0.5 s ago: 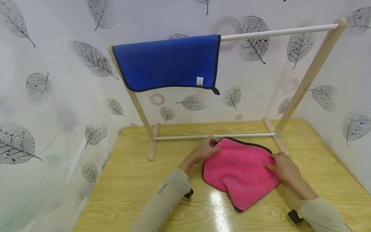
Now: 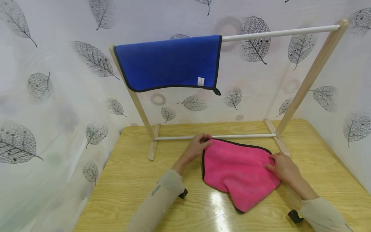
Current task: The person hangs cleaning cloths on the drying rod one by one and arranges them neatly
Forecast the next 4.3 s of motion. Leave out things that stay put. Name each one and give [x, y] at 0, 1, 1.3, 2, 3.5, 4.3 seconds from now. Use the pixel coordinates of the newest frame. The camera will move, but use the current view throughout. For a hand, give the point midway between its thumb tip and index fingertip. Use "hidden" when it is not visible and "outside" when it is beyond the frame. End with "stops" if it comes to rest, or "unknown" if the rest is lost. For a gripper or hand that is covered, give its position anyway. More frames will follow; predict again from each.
pink cleaning cloth with black trim: [241, 173] [240, 175] [239, 175] [238, 170] [243, 151] [255, 141]
left hand: [213, 141] [209, 147] [208, 148] [205, 145] [204, 124] [214, 116]
right hand: [268, 162] [266, 153] [264, 152] [268, 145] [286, 133] [310, 122]

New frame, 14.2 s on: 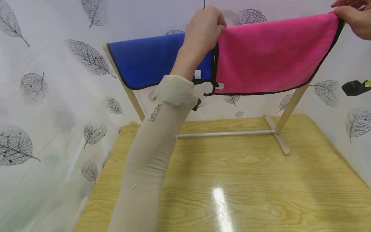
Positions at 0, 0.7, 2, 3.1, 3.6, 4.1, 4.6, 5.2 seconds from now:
pink cleaning cloth with black trim: [274, 55] [272, 55] [273, 53] [273, 52] [273, 51] [273, 50] [273, 48] [274, 47]
left hand: [223, 24] [223, 25] [224, 26] [220, 23] [222, 33] [221, 29] [219, 26] [221, 29]

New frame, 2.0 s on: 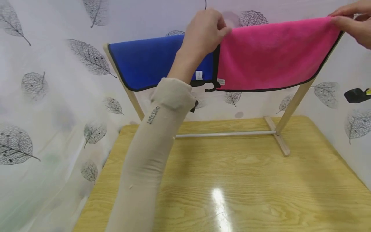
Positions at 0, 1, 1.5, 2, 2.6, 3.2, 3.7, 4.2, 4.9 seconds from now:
left hand: [226, 28] [221, 24] [224, 34] [222, 30] [221, 27] [223, 30] [223, 29] [221, 29] [217, 20]
right hand: [331, 15] [335, 11] [334, 14] [334, 11] [334, 14] [334, 12] [330, 17] [329, 17] [344, 6]

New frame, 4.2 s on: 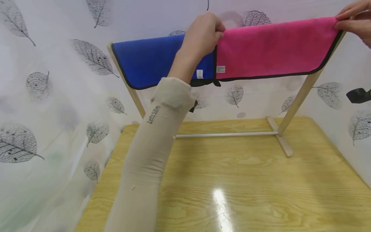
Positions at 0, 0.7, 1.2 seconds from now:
left hand: [223, 29] [219, 20] [187, 54]
right hand: [334, 17] [349, 5] unknown

